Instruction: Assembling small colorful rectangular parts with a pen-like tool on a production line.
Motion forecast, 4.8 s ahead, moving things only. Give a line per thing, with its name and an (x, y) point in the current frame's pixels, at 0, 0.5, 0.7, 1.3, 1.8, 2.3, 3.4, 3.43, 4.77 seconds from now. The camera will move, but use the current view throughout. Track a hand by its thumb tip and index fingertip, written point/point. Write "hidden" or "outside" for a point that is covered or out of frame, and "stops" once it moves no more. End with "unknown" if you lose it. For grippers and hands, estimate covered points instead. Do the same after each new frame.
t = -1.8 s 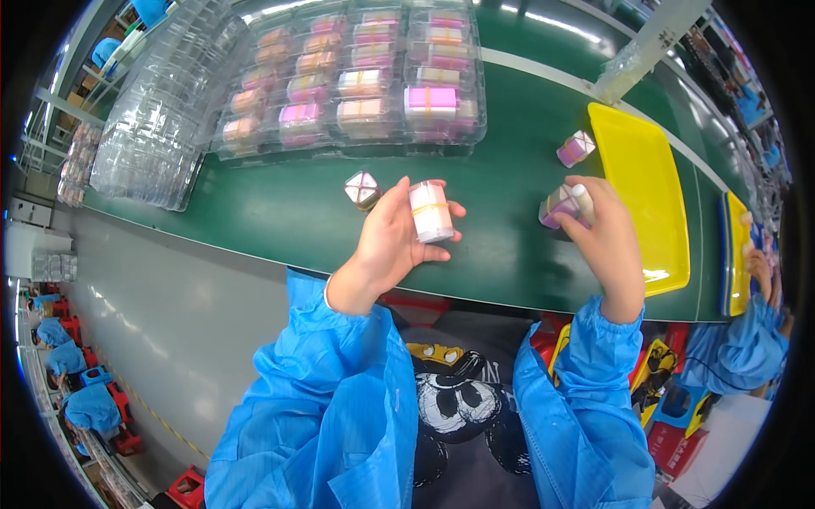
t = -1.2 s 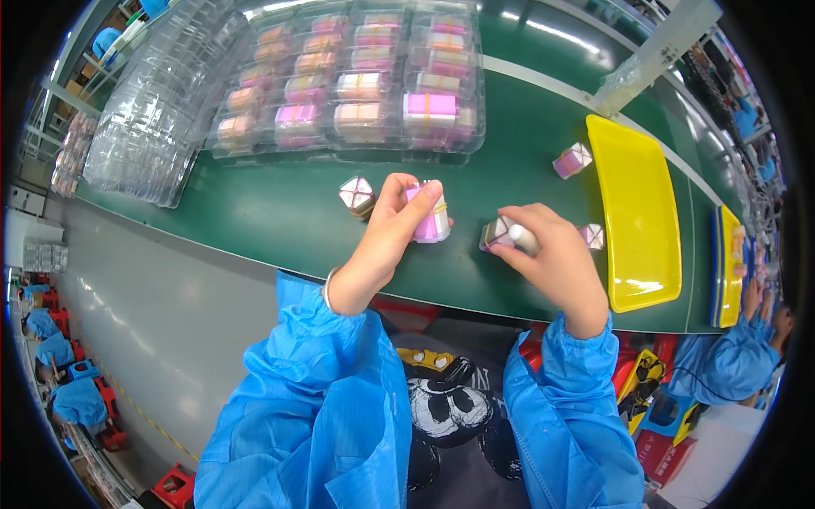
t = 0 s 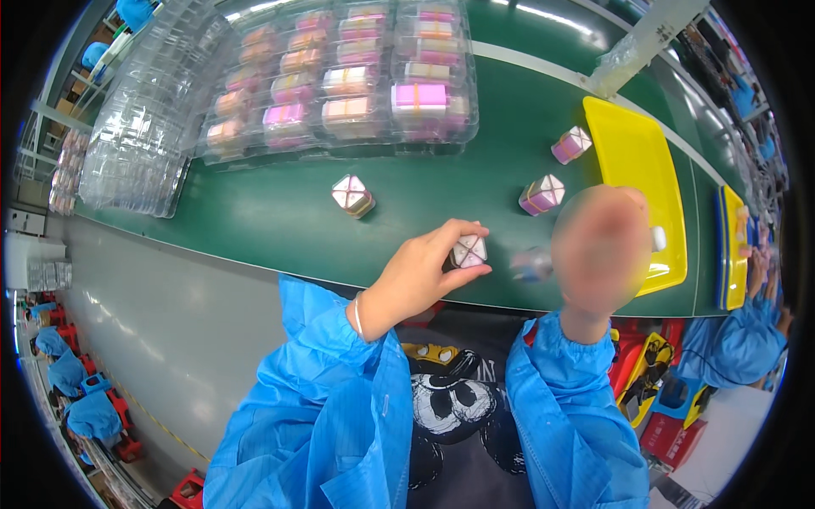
pen-like tool with white end: (599, 251) (540, 246) (539, 247) (595, 245) (574, 208) (551, 225) (568, 227) (567, 226) hidden
rubber-banded bundle of colorful parts: (467, 252) (468, 253) (469, 253) (464, 251) (451, 235) (421, 193) stops
rubber-banded bundle of colorful parts: (541, 195) (541, 195) (541, 195) (541, 195) (540, 194) (513, 220) (502, 242) stops
left hand: (480, 270)/(479, 230) (485, 271)/(481, 238) (484, 271)/(480, 239) (479, 268)/(477, 223) (421, 193)/(457, 205) (439, 209)/(403, 169) (517, 263)/(517, 231) stops
right hand: (623, 215)/(593, 202) (527, 237)/(519, 228) (509, 238)/(511, 237) (638, 211)/(610, 228) (549, 202)/(564, 179) (518, 231)/(527, 197) (547, 211)/(521, 218) (544, 210)/(520, 220) unknown

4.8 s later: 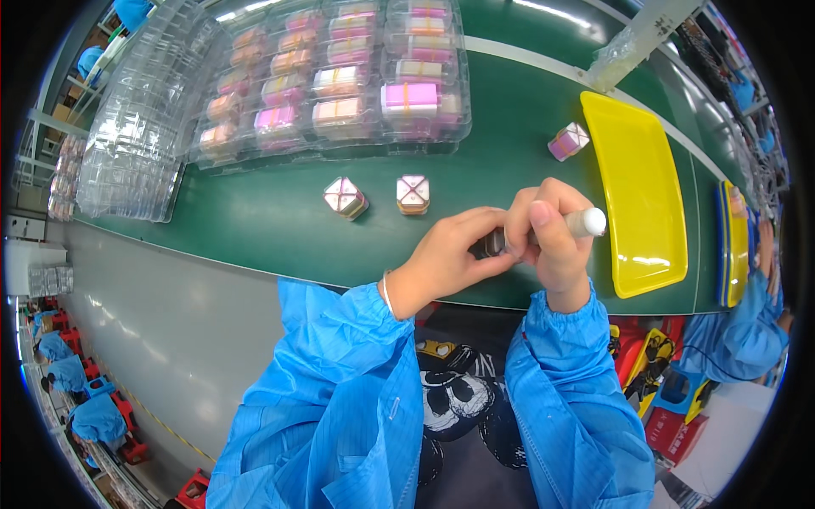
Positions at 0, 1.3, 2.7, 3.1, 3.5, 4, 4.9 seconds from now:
pen-like tool with white end: hidden (600, 211) (578, 268) (557, 271) (558, 277) (595, 256) (595, 209)
rubber-banded bundle of colorful parts: (492, 242) (471, 229) (484, 255) (486, 257) (484, 259) (466, 254) (464, 193)
rubber-banded bundle of colorful parts: hidden (568, 222) (573, 205) stops
left hand: (510, 259)/(513, 225) (448, 186)/(483, 183) (499, 272)/(498, 248) (500, 266)/(497, 247) (500, 265)/(495, 247) (450, 207)/(487, 213) (479, 204)/(461, 165)

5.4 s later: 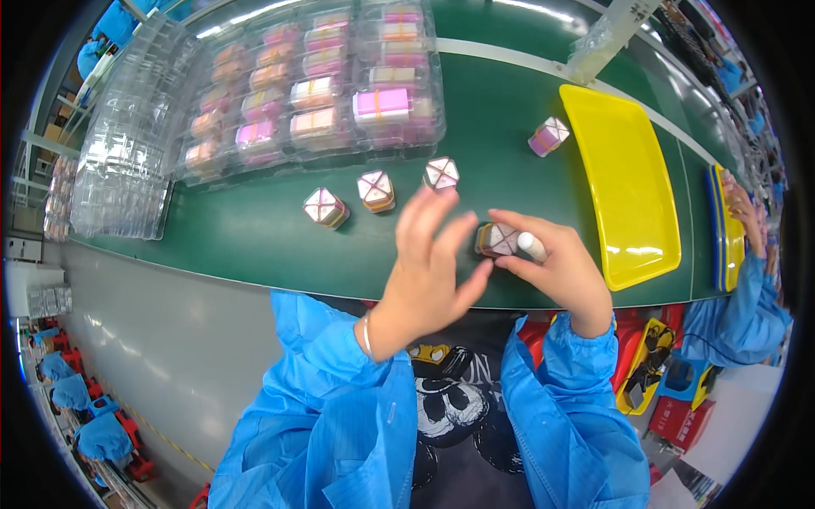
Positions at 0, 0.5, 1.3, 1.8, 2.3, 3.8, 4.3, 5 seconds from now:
pen-like tool with white end: (532, 247) (598, 239) (545, 230) (551, 227) (629, 218) (563, 142) (546, 221) (612, 221)
rubber-banded bundle of colorful parts: (497, 239) (500, 240) (484, 244) (487, 242) (500, 241) (431, 224) (407, 228) (407, 228)
rubber-banded bundle of colorful parts: (549, 136) (549, 136) (549, 136) (549, 136) (549, 136) (539, 154) (508, 221) (509, 227)
left hand: (484, 265)/(469, 202) (516, 266)/(516, 224) (508, 261)/(510, 227) (510, 260)/(510, 227) (515, 271)/(516, 196) (445, 231)/(431, 200) (430, 250)/(406, 218) (533, 244)/(531, 191)
right hand: (501, 266)/(498, 212) (642, 213)/(599, 188) (508, 203)/(529, 236) (516, 195)/(535, 232) (656, 179)/(631, 209) (538, 157)/(545, 131) (503, 233)/(506, 193) (648, 185)/(603, 163)

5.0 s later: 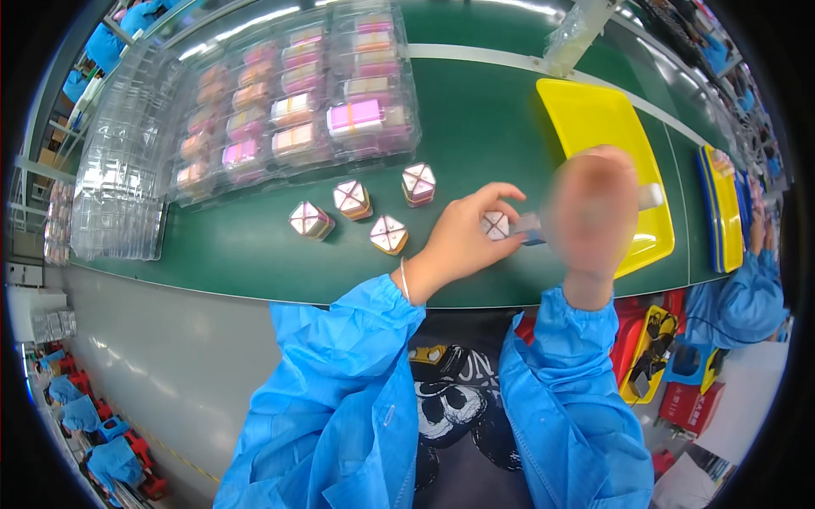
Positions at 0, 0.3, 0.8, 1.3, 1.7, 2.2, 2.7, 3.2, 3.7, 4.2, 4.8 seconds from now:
pen-like tool with white end: (592, 214) (544, 204) (534, 199) (535, 200) (539, 202) (534, 200) (532, 199) (604, 210) (524, 220) (558, 235) (522, 226)
rubber-banded bundle of colorful parts: (353, 200) (353, 200) (353, 200) (353, 200) (353, 200) (353, 200) (353, 200) (353, 200) (353, 200) (353, 200) (365, 187)
rubber-banded bundle of colorful parts: (494, 227) (494, 227) (488, 233) (487, 233) (483, 231) (479, 231) (477, 232) (489, 232) (476, 251) (499, 230) (482, 187)
left hand: (520, 242)/(515, 189) (517, 241)/(509, 195) (518, 244)/(509, 222) (515, 241)/(508, 221) (511, 244)/(503, 223) (504, 247)/(503, 221) (505, 248)/(505, 219) (497, 254)/(489, 197) (421, 208)/(470, 201) (404, 277)/(369, 234) (403, 237)/(382, 212)
right hand: (628, 174)/(580, 157) (547, 181)/(499, 171) (495, 180)/(483, 190) (486, 172)/(506, 207) (490, 173)/(517, 209) (487, 174)/(512, 213) (497, 168)/(516, 208) (600, 169)/(588, 178) (485, 215)/(475, 216) (529, 249)/(523, 225) (512, 214)/(507, 203)

